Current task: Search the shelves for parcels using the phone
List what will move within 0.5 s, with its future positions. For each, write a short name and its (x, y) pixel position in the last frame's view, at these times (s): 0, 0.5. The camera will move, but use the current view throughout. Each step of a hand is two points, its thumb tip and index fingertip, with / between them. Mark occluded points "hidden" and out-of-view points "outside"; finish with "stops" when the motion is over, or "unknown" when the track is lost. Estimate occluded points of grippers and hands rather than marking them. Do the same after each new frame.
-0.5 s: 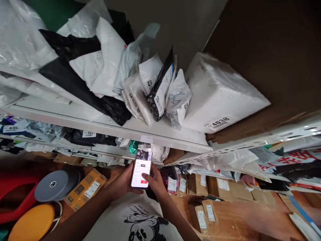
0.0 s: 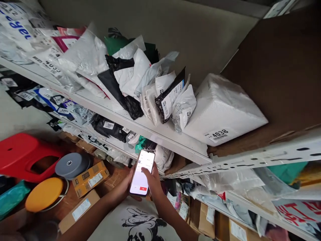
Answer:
smartphone with lit screen: (142, 173) (153, 193)
left hand: (134, 168)/(139, 164) (149, 192)/(146, 176)
right hand: (142, 168)/(146, 162) (161, 201)/(155, 188)

